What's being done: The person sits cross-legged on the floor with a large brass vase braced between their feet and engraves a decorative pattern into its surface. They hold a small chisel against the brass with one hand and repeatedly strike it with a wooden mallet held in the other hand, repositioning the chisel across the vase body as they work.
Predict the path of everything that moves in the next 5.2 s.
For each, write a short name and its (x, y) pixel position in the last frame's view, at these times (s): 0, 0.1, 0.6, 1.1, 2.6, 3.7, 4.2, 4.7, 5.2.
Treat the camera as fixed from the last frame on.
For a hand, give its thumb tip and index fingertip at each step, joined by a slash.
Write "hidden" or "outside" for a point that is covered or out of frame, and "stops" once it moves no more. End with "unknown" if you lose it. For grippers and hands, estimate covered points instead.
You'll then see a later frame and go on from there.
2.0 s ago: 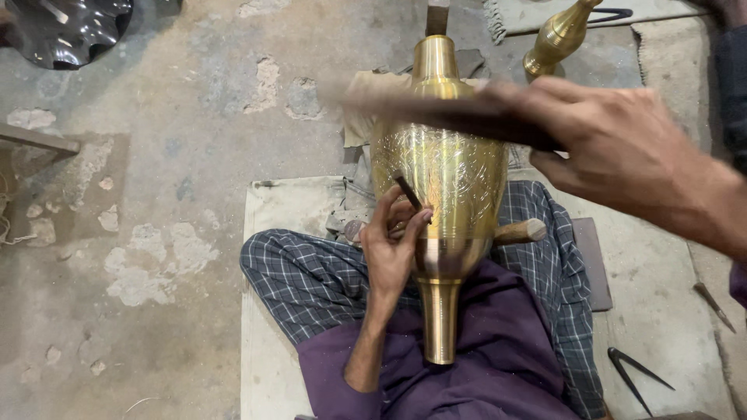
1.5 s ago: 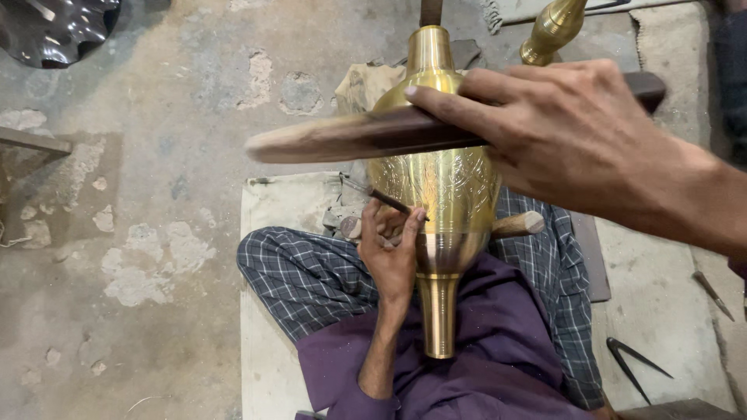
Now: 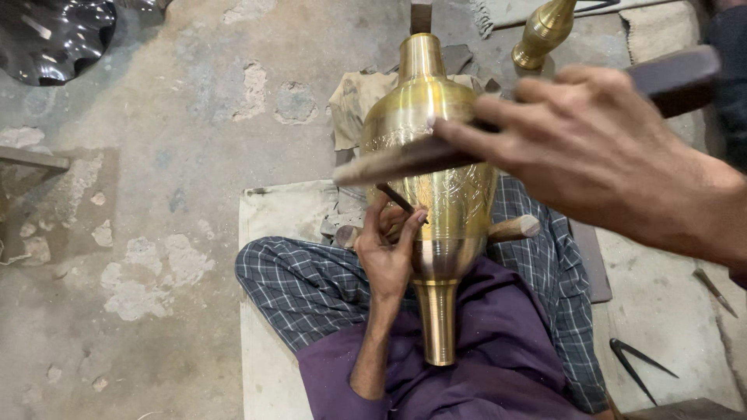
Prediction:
small dark metal chisel: (403, 203) (403, 200) (419, 193) (441, 208) (448, 223) (409, 175) (418, 171) (425, 171) (431, 175)
long wooden mallet stick: (525, 126) (502, 128) (562, 144) (610, 203) (568, 232) (587, 213) (542, 159) (522, 120) (537, 122)
left hand: (418, 216)/(392, 191) (418, 213)/(395, 188) (421, 215)/(416, 181) (423, 225)/(443, 197) (427, 233)/(457, 210) (421, 195)/(400, 151) (423, 191)/(413, 154) (426, 194)/(421, 159) (429, 196)/(430, 162)
right hand: (498, 147)/(450, 112) (498, 129)/(458, 102) (587, 155)/(547, 118) (587, 217)/(599, 188) (571, 256)/(575, 228) (520, 265)/(522, 256) (553, 211)/(559, 156) (563, 159)/(547, 96) (581, 171)/(571, 102)

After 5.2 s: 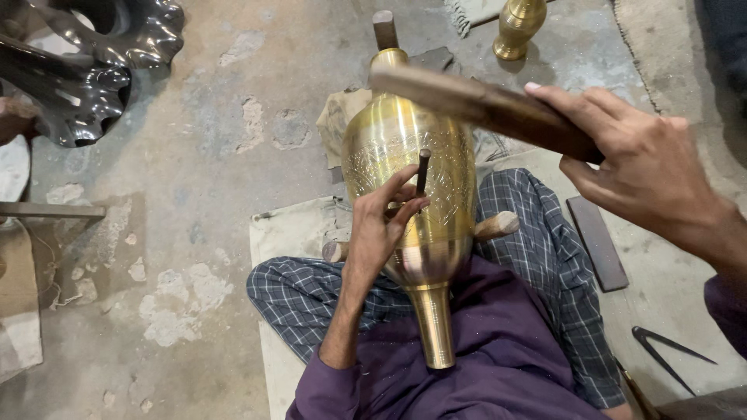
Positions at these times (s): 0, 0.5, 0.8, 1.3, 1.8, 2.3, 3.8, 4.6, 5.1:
small dark metal chisel: (421, 180) (429, 180) (427, 183) (414, 184) (406, 195) (413, 193) (452, 195) (419, 191) (435, 188)
long wooden mallet stick: (514, 114) (529, 132) (517, 120) (489, 114) (503, 136) (518, 144) (534, 194) (533, 94) (530, 111)
left hand: (423, 200)/(418, 168) (425, 204)/(428, 168) (422, 204)/(421, 169) (424, 204)/(409, 174) (418, 211)/(397, 182) (424, 206)/(410, 178) (436, 215)/(451, 179) (425, 209)/(414, 176) (431, 208)/(431, 175)
right hand: (568, 157)/(542, 90) (565, 166)/(541, 111) (565, 170)/(544, 103) (534, 149)/(506, 82) (528, 136)/(480, 105) (528, 148)/(494, 112) (570, 223)/(559, 187) (560, 169)/(557, 95) (558, 179)/(556, 110)

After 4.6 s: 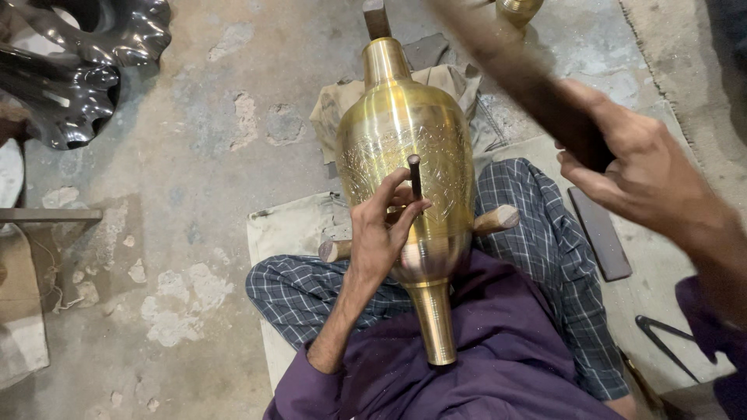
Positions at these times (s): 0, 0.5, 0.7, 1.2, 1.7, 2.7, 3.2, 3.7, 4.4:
small dark metal chisel: (417, 184) (433, 181) (437, 183) (451, 188) (469, 209) (402, 188) (401, 189) (399, 194) (395, 206)
long wooden mallet stick: (531, 82) (528, 99) (547, 130) (566, 168) (599, 213) (525, 86) (466, 132) (418, 129) (407, 165)
left hand: (424, 203)/(411, 170) (429, 201)/(428, 168) (429, 204)/(433, 167) (436, 212)/(450, 173) (447, 219)/(476, 196) (415, 204)/(394, 172) (413, 205)/(393, 178) (412, 208)/(386, 182) (410, 212)/(383, 194)
right hand: (561, 159)/(556, 83) (558, 169)/(555, 98) (565, 171)/(564, 112) (563, 197)/(571, 159) (552, 222)/(570, 220) (537, 166)/(541, 105) (518, 136)/(472, 105) (494, 136)/(441, 90) (456, 154)/(413, 130)

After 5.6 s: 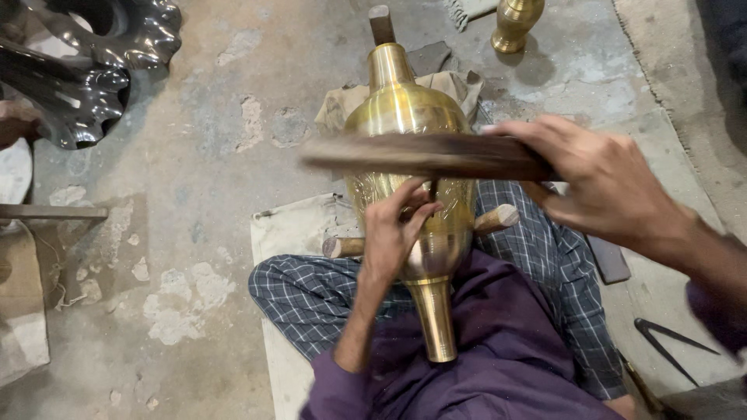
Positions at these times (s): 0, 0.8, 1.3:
small dark metal chisel: (433, 190) (472, 205) (470, 199)
long wooden mallet stick: (461, 156) (548, 214) (531, 196)
left hand: (434, 202)/(430, 177) (452, 220)/(483, 193) (445, 213)/(470, 182)
right hand: (530, 175)/(503, 128) (553, 232)/(559, 216) (559, 234)/(562, 200)

